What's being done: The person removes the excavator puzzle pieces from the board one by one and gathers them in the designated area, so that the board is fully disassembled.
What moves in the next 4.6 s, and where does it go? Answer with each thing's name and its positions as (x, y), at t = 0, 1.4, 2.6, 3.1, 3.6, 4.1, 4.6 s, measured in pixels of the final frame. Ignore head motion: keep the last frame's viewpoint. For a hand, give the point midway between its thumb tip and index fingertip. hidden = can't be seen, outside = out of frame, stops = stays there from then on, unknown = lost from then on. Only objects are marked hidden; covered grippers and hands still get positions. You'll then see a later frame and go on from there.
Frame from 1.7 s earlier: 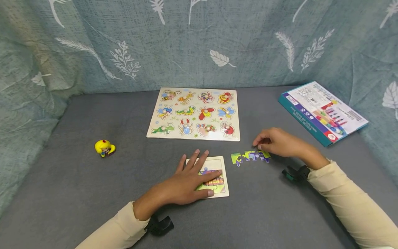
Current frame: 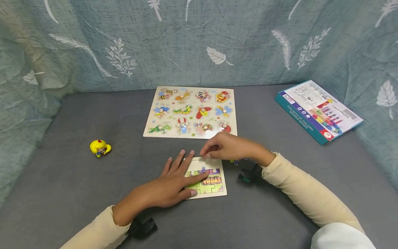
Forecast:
right hand: (197, 156) (182, 162) (182, 164) (184, 171) stops

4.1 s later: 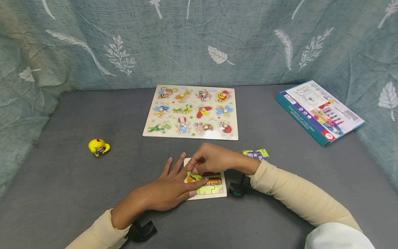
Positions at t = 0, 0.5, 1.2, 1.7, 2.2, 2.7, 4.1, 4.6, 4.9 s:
green and orange puzzle piece: (193, 177) (194, 177) (193, 175) (201, 171) (213, 169) (221, 168) (237, 172) (239, 173) (239, 175)
right hand: (184, 171) (184, 171) (183, 167) (190, 163) (202, 161) (211, 160) (226, 165) stops

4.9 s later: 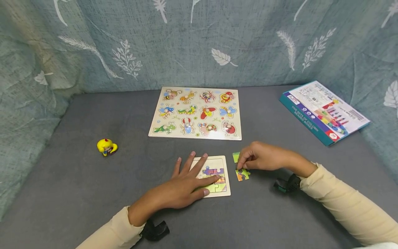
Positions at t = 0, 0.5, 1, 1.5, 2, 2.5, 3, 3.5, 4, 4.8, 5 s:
right hand: (231, 166) (225, 163) (213, 161) (206, 163) (204, 164) (204, 165) (202, 162) (200, 160) (199, 161) (200, 168) (199, 169)

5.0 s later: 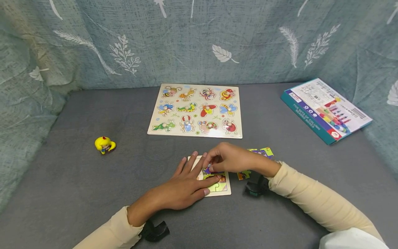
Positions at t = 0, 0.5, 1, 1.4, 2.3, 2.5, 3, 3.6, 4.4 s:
purple, green and orange center puzzle piece: (210, 173) (211, 169) (215, 167) (218, 167) (239, 165) (241, 166) (246, 167) (255, 170) (257, 169)
right hand: (199, 168) (200, 162) (204, 157) (208, 157) (226, 156) (228, 156) (233, 160) (241, 163) (244, 162)

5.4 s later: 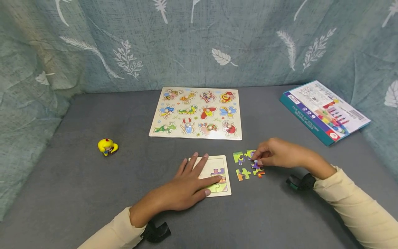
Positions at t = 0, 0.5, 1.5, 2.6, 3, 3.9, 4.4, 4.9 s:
left hand: (207, 182) (210, 182) (215, 183) stops
right hand: (246, 162) (241, 157) (217, 159) (208, 162) (207, 164) (207, 167) stops

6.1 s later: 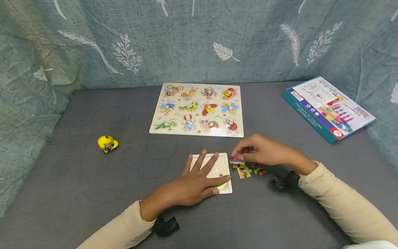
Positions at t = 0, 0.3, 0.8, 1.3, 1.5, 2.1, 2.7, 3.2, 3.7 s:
purple striped edge puzzle piece: (237, 162) (242, 161) (248, 160) (259, 160) (263, 161) (272, 165) stops
left hand: (216, 182) (216, 181) (212, 172) (205, 166) (200, 165) (190, 169) (194, 168) stops
right hand: (226, 157) (232, 156) (237, 154) (246, 154) (251, 154) (258, 159) (260, 159) (258, 154) (231, 153)

